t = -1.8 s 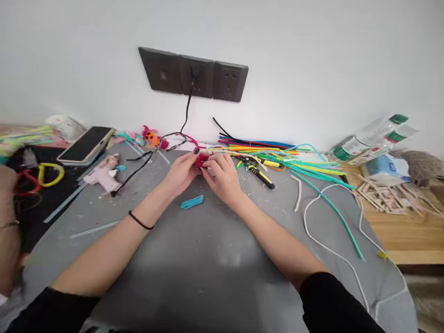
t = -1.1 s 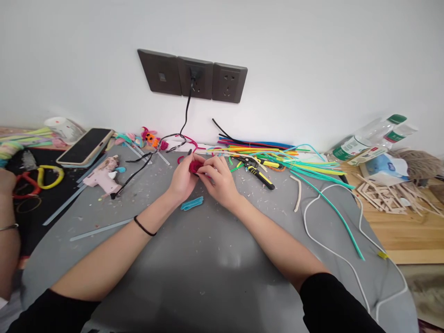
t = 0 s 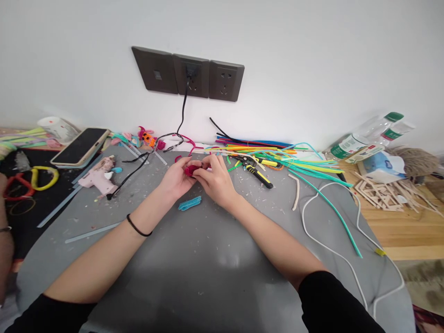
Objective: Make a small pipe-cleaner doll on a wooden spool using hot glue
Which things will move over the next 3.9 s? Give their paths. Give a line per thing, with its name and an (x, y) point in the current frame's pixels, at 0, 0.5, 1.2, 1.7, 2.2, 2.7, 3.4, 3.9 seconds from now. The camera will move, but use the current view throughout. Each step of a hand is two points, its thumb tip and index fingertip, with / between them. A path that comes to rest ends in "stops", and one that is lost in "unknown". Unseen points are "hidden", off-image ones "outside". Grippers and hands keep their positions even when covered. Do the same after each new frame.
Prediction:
magenta pipe-cleaner spool doll: (190, 169) (194, 169) (196, 169) (187, 167) (193, 169) (204, 166) stops
left hand: (192, 157)/(191, 162) (196, 160)/(199, 164) (200, 161)/(194, 173) (188, 156)/(189, 159) (195, 151)/(201, 158) (205, 158)/(203, 158) (200, 163)/(201, 165) (200, 161)/(200, 165)
right hand: (196, 171)/(192, 175) (195, 171)/(193, 176) (194, 173)/(194, 176) (195, 171)/(192, 167) (196, 170)/(191, 166) (208, 159)/(210, 162) (208, 164)/(207, 169) (208, 164)/(208, 167)

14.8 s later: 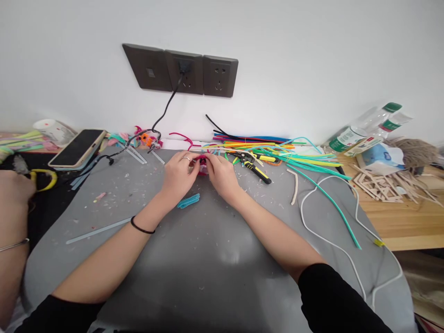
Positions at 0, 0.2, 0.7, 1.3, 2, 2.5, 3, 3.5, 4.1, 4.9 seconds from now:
left hand: (196, 160)/(200, 159) (195, 160)/(198, 162) (197, 161)/(199, 166) (197, 159)/(202, 157) (197, 159)/(201, 153) (196, 158)/(201, 156) (195, 158)/(200, 157) (195, 158)/(199, 155) (193, 156)/(199, 151) (196, 156)/(198, 149)
right hand: (207, 159)/(201, 155) (206, 161)/(200, 154) (206, 162)/(199, 156) (206, 161)/(200, 155) (206, 160)/(200, 153) (206, 160)/(196, 154) (209, 160)/(199, 158) (207, 160)/(205, 165) (207, 158)/(204, 156) (202, 160)/(200, 159)

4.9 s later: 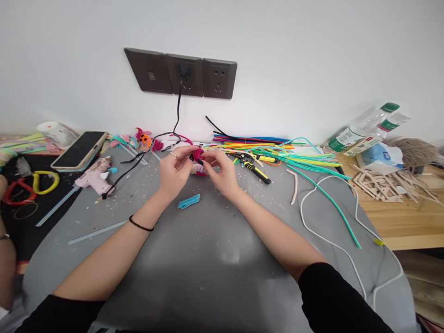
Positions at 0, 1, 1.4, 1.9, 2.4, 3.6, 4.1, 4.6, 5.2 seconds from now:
left hand: (196, 157)/(198, 149) (201, 156)/(198, 147) (200, 158)/(197, 147) (200, 159)/(198, 147) stops
right hand: (202, 160)/(200, 159) (207, 154)/(206, 155) (208, 154)/(206, 155) (205, 158)/(205, 159) (204, 159)/(206, 161) (204, 158)/(203, 158) (202, 162)/(205, 161) (207, 153)/(204, 155) (205, 153)/(208, 155)

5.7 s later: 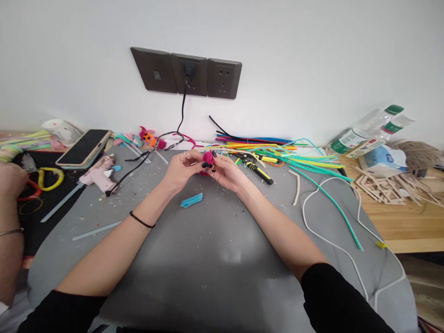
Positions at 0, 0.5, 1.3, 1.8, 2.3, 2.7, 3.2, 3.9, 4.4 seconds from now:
magenta pipe-cleaner spool doll: (207, 162) (208, 163) (204, 162) (206, 163) (206, 162) (206, 161) (206, 163) (199, 158) (200, 157)
left hand: (211, 166)/(204, 163) (213, 169)/(208, 162) (205, 159)/(203, 157) (206, 161)/(204, 160) (204, 157)/(205, 158) (206, 165)/(210, 146) (204, 162)/(207, 152) (191, 145)/(187, 138) (196, 148)/(195, 144)

